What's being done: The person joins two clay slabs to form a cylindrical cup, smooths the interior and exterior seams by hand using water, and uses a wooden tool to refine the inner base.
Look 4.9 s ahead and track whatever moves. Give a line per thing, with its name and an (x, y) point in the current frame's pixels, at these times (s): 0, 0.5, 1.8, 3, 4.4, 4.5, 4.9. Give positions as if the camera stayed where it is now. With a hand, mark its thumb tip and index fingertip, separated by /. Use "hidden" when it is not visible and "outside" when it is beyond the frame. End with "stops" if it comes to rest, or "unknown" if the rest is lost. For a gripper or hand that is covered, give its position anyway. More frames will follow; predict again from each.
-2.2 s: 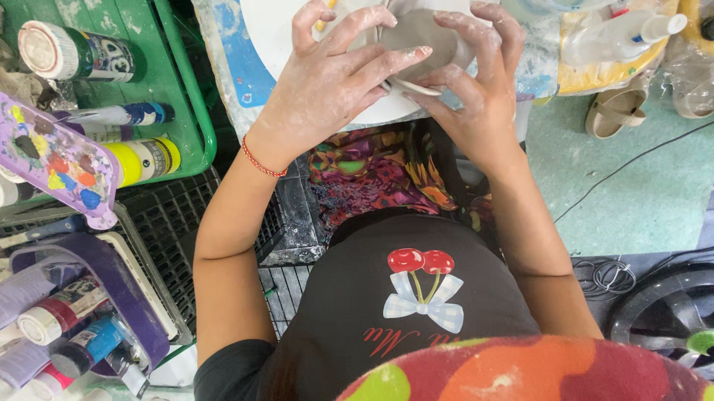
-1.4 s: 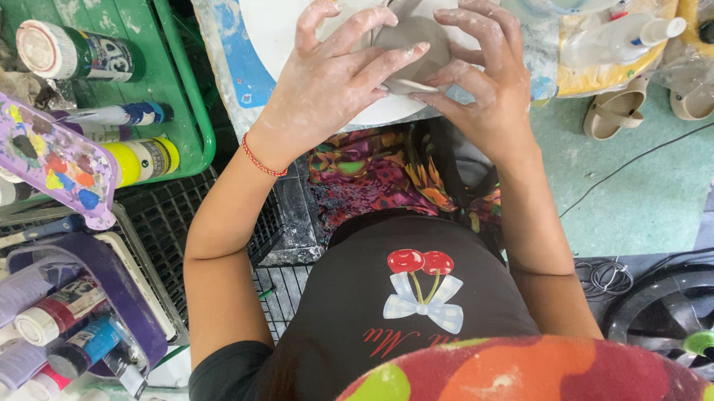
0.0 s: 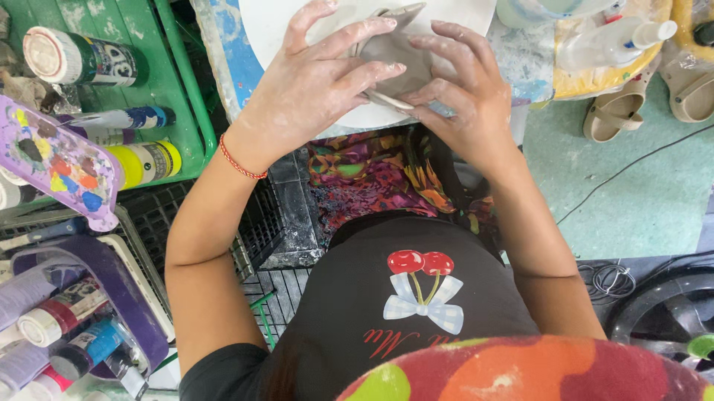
grey clay cup: (396, 61) (388, 64) (373, 62) (372, 62) (375, 70) (374, 72) (369, 73)
left hand: (358, 94)/(389, 67) (359, 108)/(384, 61) (314, 49)/(352, 4) (304, 34)/outside (373, 42)/(382, 13) (371, 49)/(374, 18) (370, 45)/(370, 5)
right hand: (411, 107)/(422, 96) (386, 120)/(418, 84) (384, 37)/(381, 5) (370, 42)/(380, 10) (406, 47)/(411, 32) (406, 50)/(412, 31) (411, 53)/(416, 19)

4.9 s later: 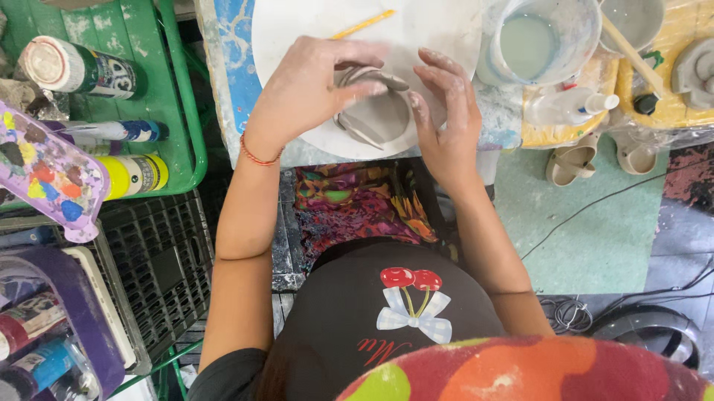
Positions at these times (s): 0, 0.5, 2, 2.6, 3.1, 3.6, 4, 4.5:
grey clay cup: (373, 108) (326, 102) (316, 104) (314, 106) (317, 100) (320, 100) stops
left hand: (378, 85)/(381, 52) (256, 85)/(284, 40) (277, 100)/(297, 64) (253, 98)/(292, 57) (242, 113)/(279, 54) (251, 107)/(289, 57) (272, 95)/(283, 53) (271, 94)/(285, 53)
right hand: (411, 95)/(419, 69) (379, 123)/(387, 77) (337, 83)/(322, 51) (332, 87)/(330, 42) (314, 144)/(316, 124) (317, 143)/(317, 136) (315, 145)/(312, 131) (349, 98)/(353, 69)

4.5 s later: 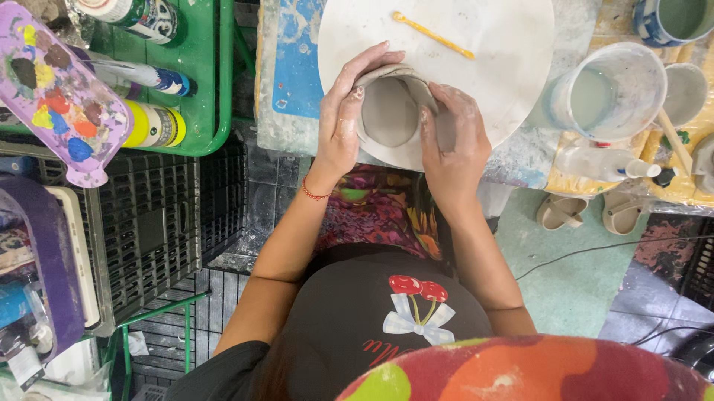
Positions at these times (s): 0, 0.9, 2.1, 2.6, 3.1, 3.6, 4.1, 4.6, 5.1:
thin yellow sculpting tool: (434, 36) (434, 36) (464, 97) (465, 140) (508, 192) outside outside (713, 125) (713, 125)
left hand: (358, 89)/(382, 51) (337, 89)/(368, 37) (409, 106)/(403, 64) (427, 129)/(435, 111) (494, 184)/(498, 172) (558, 182)/(577, 165) (580, 154)/(598, 93) (577, 148)/(598, 84) (568, 145)/(593, 91)
right hand: (424, 111)/(442, 85) (437, 136)/(450, 121) (486, 116)/(498, 114) (470, 147)/(490, 141) (516, 196)/(544, 196) outside outside outside (611, 167)/(712, 163)

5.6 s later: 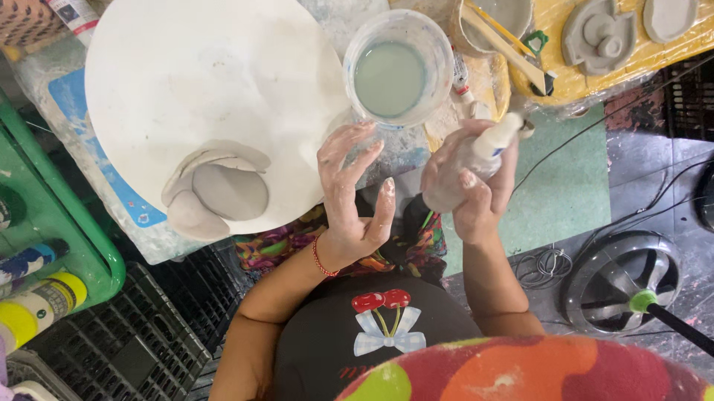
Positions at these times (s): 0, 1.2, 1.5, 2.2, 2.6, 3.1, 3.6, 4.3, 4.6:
clear spray bottle: (469, 167) (393, 212) (391, 214) (393, 212) (391, 212) (393, 211) (391, 210) (393, 211) (398, 210)
left hand: (386, 182)/(372, 145) (363, 205)/(365, 178) (364, 208)/(368, 178) (366, 211)/(372, 179) (368, 207)/(373, 176) (371, 206)/(377, 177) (369, 208)/(378, 177) (383, 215)/(372, 186) (385, 212)/(384, 199)
right hand: (468, 172)/(472, 127) (397, 208)/(378, 195) (395, 208)/(382, 195) (396, 209)/(384, 194) (396, 213)/(379, 193) (401, 204)/(379, 191) (400, 206)/(385, 191) (402, 218)/(383, 192) (398, 222)/(391, 189)

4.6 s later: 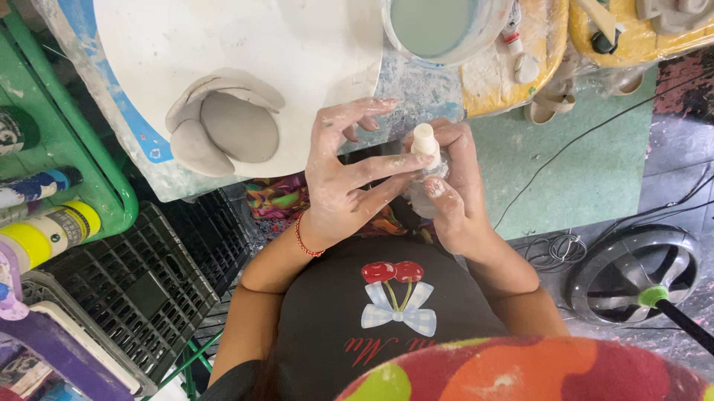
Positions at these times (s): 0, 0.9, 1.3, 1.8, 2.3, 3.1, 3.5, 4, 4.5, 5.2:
grey clay cup: (226, 126) (226, 126) (226, 126) (226, 126) (226, 126) (213, 141) (223, 132) (208, 141) (201, 146) (227, 148)
round white turntable: (238, 60) (238, 60) (238, 60) (238, 60) (238, 60) (238, 60) (238, 60) (238, 60) (238, 60) (233, 97)
clear spray bottle: (426, 173) (435, 171) (441, 173) (441, 179) (415, 191) (307, 201) (291, 192) (302, 213) (322, 189) (315, 186)
left hand: (414, 171)/(416, 153) (420, 168)/(422, 153) (414, 166)/(411, 140) (422, 169)/(415, 130) (390, 173)/(389, 140) (152, 152)/(152, 102) (139, 128)/(180, 79) (124, 133)/(190, 83) (124, 141)/(190, 90) (132, 136)/(209, 81)
right hand: (429, 181)/(421, 148) (426, 188)/(431, 151) (439, 177)/(436, 154) (449, 171)/(430, 154) (419, 199)/(431, 138) (320, 177)/(317, 166) (310, 160)/(298, 153) (315, 186)/(299, 185) (337, 165)/(332, 156) (334, 151)/(323, 152)

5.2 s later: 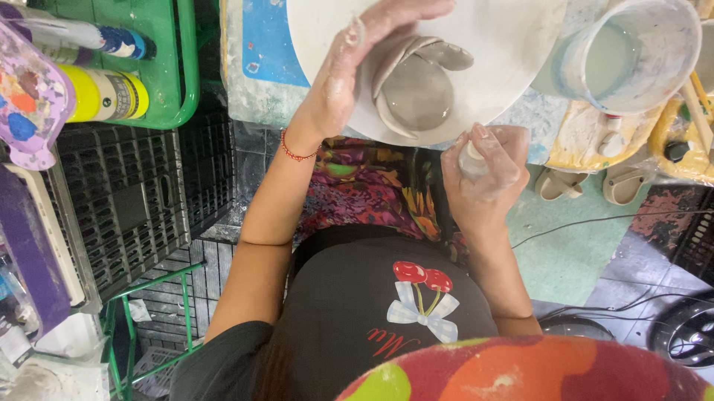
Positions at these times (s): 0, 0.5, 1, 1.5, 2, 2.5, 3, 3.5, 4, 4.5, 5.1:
grey clay cup: (415, 89) (426, 89) (429, 88) (422, 91) (421, 93) (407, 112) stops
round white turntable: (427, 45) (434, 64) stops
clear spray bottle: (474, 159) (481, 178) (577, 156) (562, 146) stops
flat wooden modeling tool: (697, 117) (697, 117) (697, 117) (697, 117) (704, 119) (489, 184) (437, 157) (424, 149) (427, 143) (427, 142) (431, 146)
left hand: (354, 33)/(429, 19) (391, 57)/(454, 35) (388, 48)/outside (411, 87)/(413, 17) (409, 95)/(398, 13) (368, 82)/(414, 61) (380, 98)/(418, 68) (378, 93)/(418, 66) stops
right hand: (457, 137)/(483, 132) (449, 164)/(472, 154) (524, 146)/(587, 149) (698, 153)/outside (710, 186)/outside (540, 222)/(530, 204) (452, 168)/(480, 171) (428, 165)/(451, 166) (428, 156)/(452, 158) (410, 143)/(430, 136) (413, 141)/(429, 134)

